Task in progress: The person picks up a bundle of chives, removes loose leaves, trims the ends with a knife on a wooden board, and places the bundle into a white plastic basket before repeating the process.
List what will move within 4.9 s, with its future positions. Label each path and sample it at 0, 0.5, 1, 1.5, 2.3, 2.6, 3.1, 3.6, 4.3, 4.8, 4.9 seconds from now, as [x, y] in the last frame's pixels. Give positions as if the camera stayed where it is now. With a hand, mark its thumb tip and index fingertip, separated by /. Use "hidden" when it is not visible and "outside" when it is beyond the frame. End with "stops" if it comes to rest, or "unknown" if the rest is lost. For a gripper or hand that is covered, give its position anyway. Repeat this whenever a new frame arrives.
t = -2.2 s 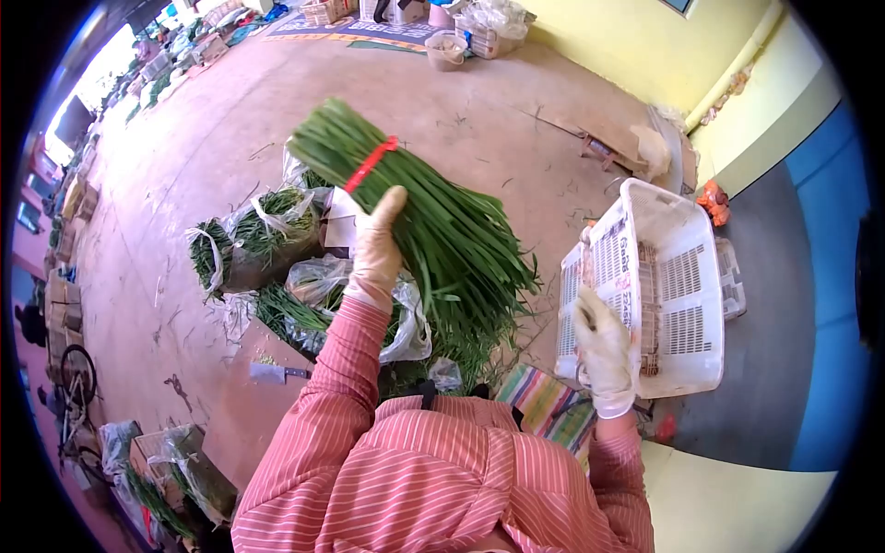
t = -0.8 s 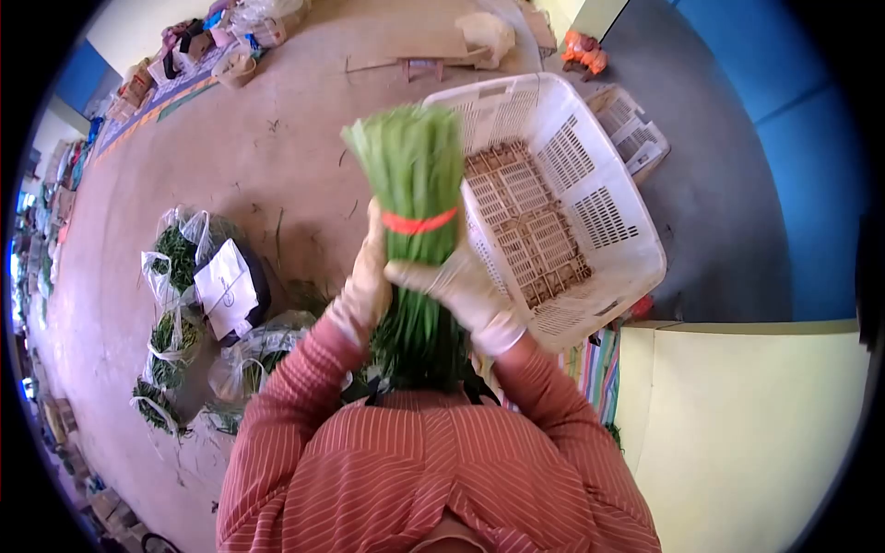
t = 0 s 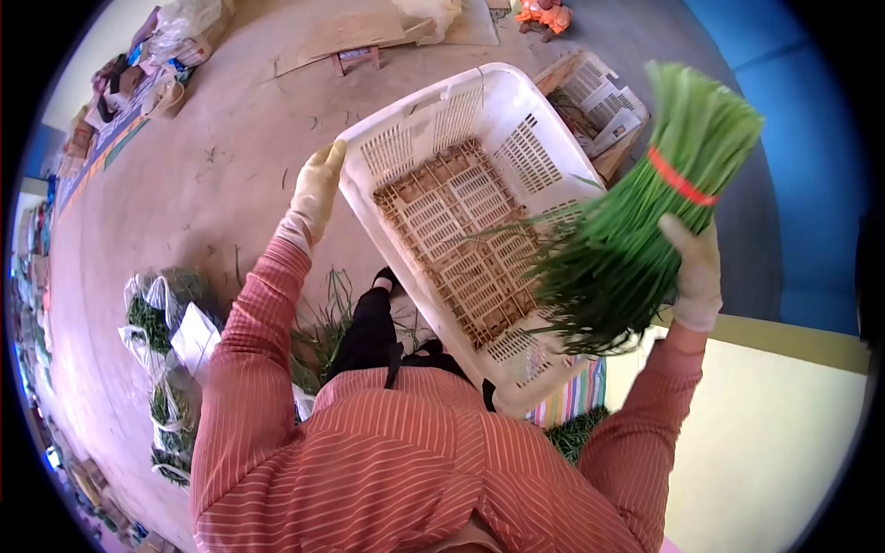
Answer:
chive bundle with red band: [643, 228] [432, 226] [430, 235] [452, 268] stops
chive bundle with red band: hidden hidden hidden hidden [504, 471] [488, 467] [535, 484] [618, 459] [656, 407] [666, 498] [650, 479]
left hand: [340, 141]/[344, 145] [348, 140]/[346, 134] [344, 141]/[336, 139] [341, 143]/[320, 123] [550, 370]/[551, 345] [562, 370]/[555, 343] [568, 377]/[558, 349] [626, 434]/[609, 429] [692, 405]/[688, 406] [639, 524]/[662, 474] [642, 534]/[686, 482]
right hand: [669, 214]/[673, 176] [400, 226]/[422, 197] [396, 234]/[416, 208] [418, 197]/[426, 188] [483, 468]/[482, 485] [465, 465]/[468, 482] [528, 489]/[525, 476] [597, 500]/[593, 479] [618, 491]/[677, 480] [697, 537]/[739, 502] [687, 536]/[739, 487]

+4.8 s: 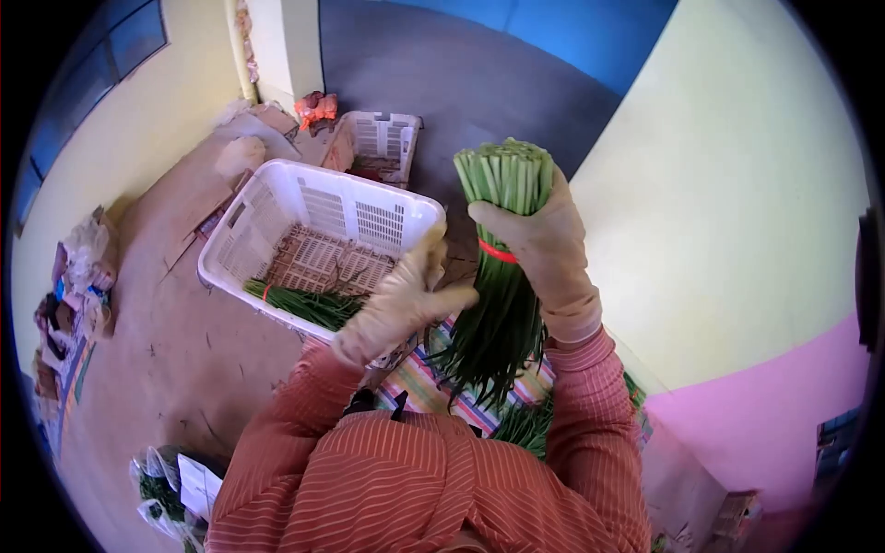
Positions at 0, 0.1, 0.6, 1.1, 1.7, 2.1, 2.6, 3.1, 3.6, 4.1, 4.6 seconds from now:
chive bundle with red band: [501, 263] [461, 266] [394, 268] [359, 267] [303, 258] [300, 262] [330, 212] [307, 286] [309, 287] [309, 286] [330, 289]
left hand: [478, 298]/[465, 252] [486, 299]/[463, 222] [385, 254]/[389, 225] [269, 213]/[297, 206] [206, 243]/[225, 229] [258, 243]/[255, 232] [307, 235]/[281, 215] [241, 286]/[231, 294] [241, 289]/[231, 297] [237, 281]/[231, 288] [325, 269]/[315, 253]
right hand: [470, 205]/[503, 153] [424, 209]/[471, 150] [383, 328]/[428, 231] [445, 305]/[433, 276] [480, 205]/[474, 192] [359, 270]/[360, 188] [329, 227]/[317, 174] [297, 281]/[294, 262] [282, 286]/[285, 260] [283, 285]/[283, 260] [352, 304]/[352, 288]

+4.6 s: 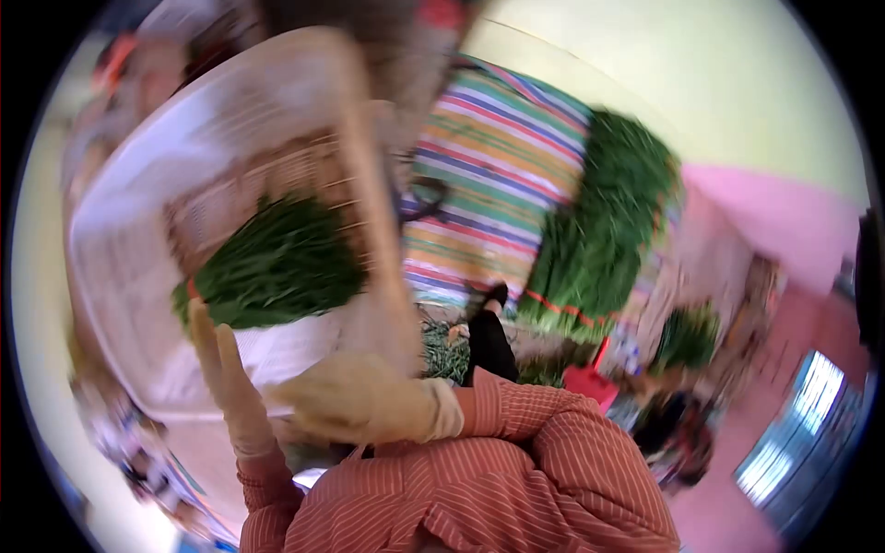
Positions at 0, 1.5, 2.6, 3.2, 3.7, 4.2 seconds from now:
chive bundle with red band: [556, 270] [622, 285] [684, 529] hidden outside outside
left hand: [226, 336]/[193, 318] [396, 247]/[336, 237] [654, 501]/[712, 416] unknown
right hand: [321, 419]/[293, 393] [589, 309]/[569, 314] [674, 494]/outside unknown

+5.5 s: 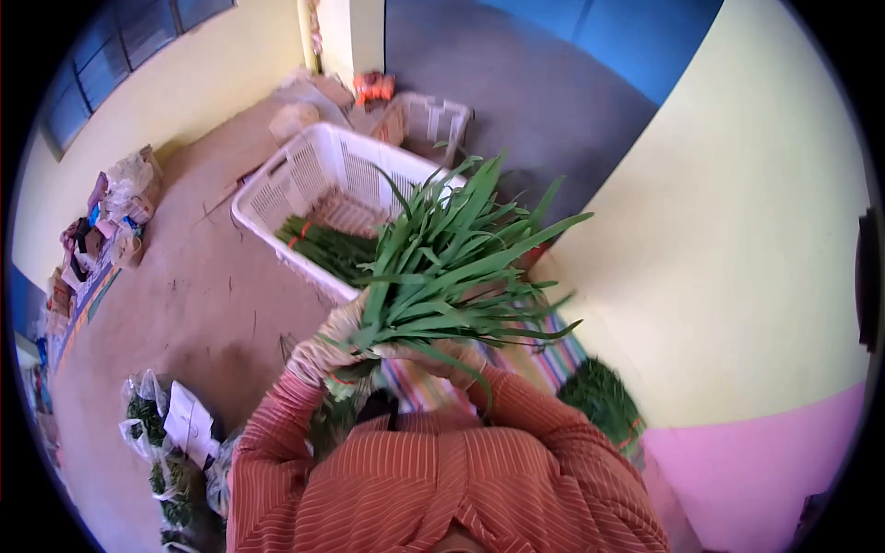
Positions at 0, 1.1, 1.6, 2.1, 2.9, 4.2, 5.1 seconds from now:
chive bundle with red band: [436, 283] [386, 421] [389, 420] [393, 425] stops
left hand: [396, 351]/[398, 289] [353, 444]/[355, 423] [355, 450]/[354, 415] [360, 453]/[357, 415] [365, 453]/[360, 412] [360, 459]/[359, 425] [367, 459]/[367, 421]
right hand: [395, 352]/[382, 332] [455, 410]/[451, 369] [514, 339]/[516, 306] [477, 400]/[460, 391] [475, 352]/[478, 343] [465, 382]/[465, 387] [444, 329]/[439, 308]

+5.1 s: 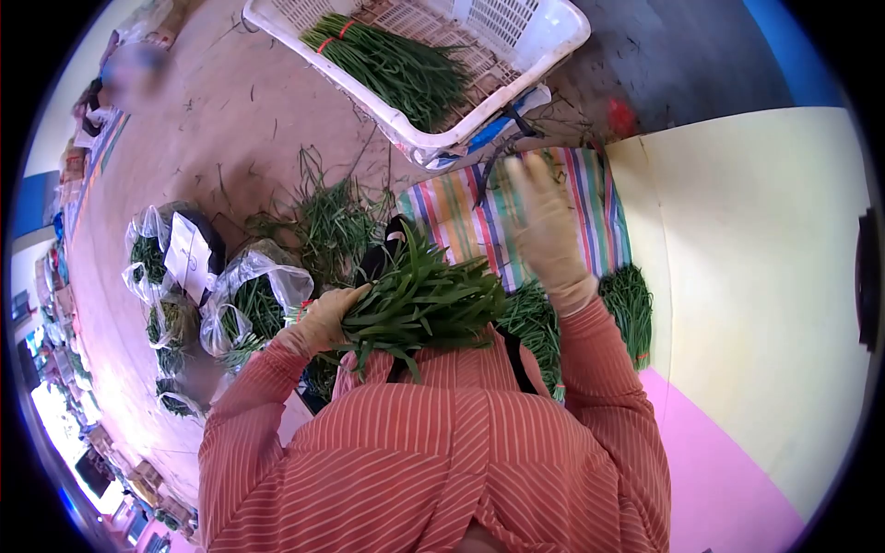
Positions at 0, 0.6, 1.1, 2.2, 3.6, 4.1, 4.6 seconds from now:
chive bundle with red band: [408, 304] [409, 312] [401, 313] [217, 180] [346, 177] [367, 176] outside
left hand: [365, 334]/[374, 285] [366, 337]/[376, 285] [365, 337]/[373, 283] [161, 203]/[175, 177] [294, 156]/[318, 132] [331, 139]/[359, 114] outside
right hand: [514, 197]/[516, 165] [422, 232]/[424, 234] [419, 270]/[395, 251] [477, 213]/[481, 185] [437, 255]/[444, 149] [407, 201]/[438, 65] outside

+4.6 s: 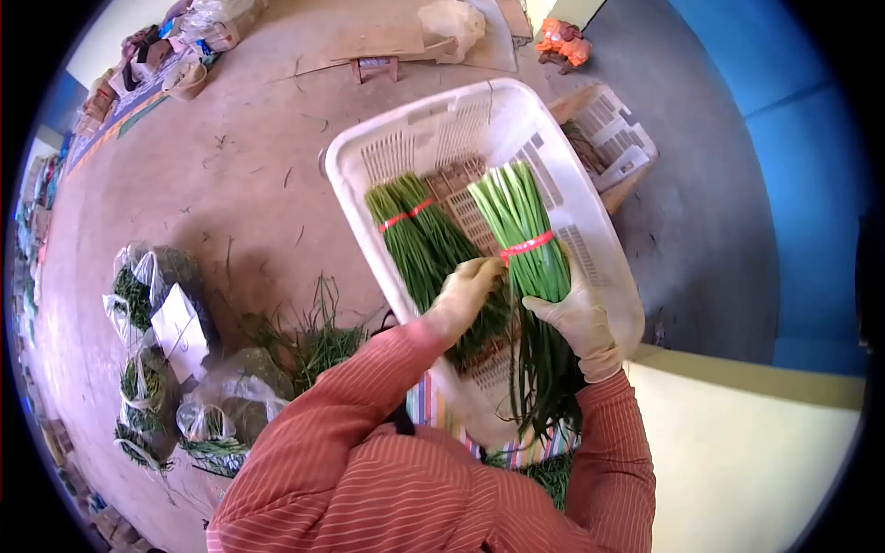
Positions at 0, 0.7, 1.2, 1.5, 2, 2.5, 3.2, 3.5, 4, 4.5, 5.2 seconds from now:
chive bundle with red band: [534, 276] [458, 230] [473, 243] stops
chive bundle with red band: hidden hidden hidden [461, 496] [461, 496] [460, 497] [554, 501] [615, 481] [655, 422] [627, 396] [632, 375]
left hand: [498, 281]/[501, 265] [356, 210]/[341, 170] [356, 199]/[342, 165] [491, 311]/[499, 283] [539, 409]/[536, 380] [542, 395]/[523, 365] [553, 407]/[575, 388] [630, 448]/[611, 460] [698, 444]/[694, 434] [652, 396]/[658, 406] [612, 407]/[618, 388]
right hand: [524, 305]/[555, 245] [444, 230]/[458, 201] [430, 221]/[440, 209] [533, 396]/[540, 378] [441, 500]/[443, 513] [434, 492]/[435, 508] [528, 524]/[523, 495] [600, 520]/[592, 486] [616, 486]/[622, 451] [612, 477]/[591, 451] [676, 425]/[683, 402]

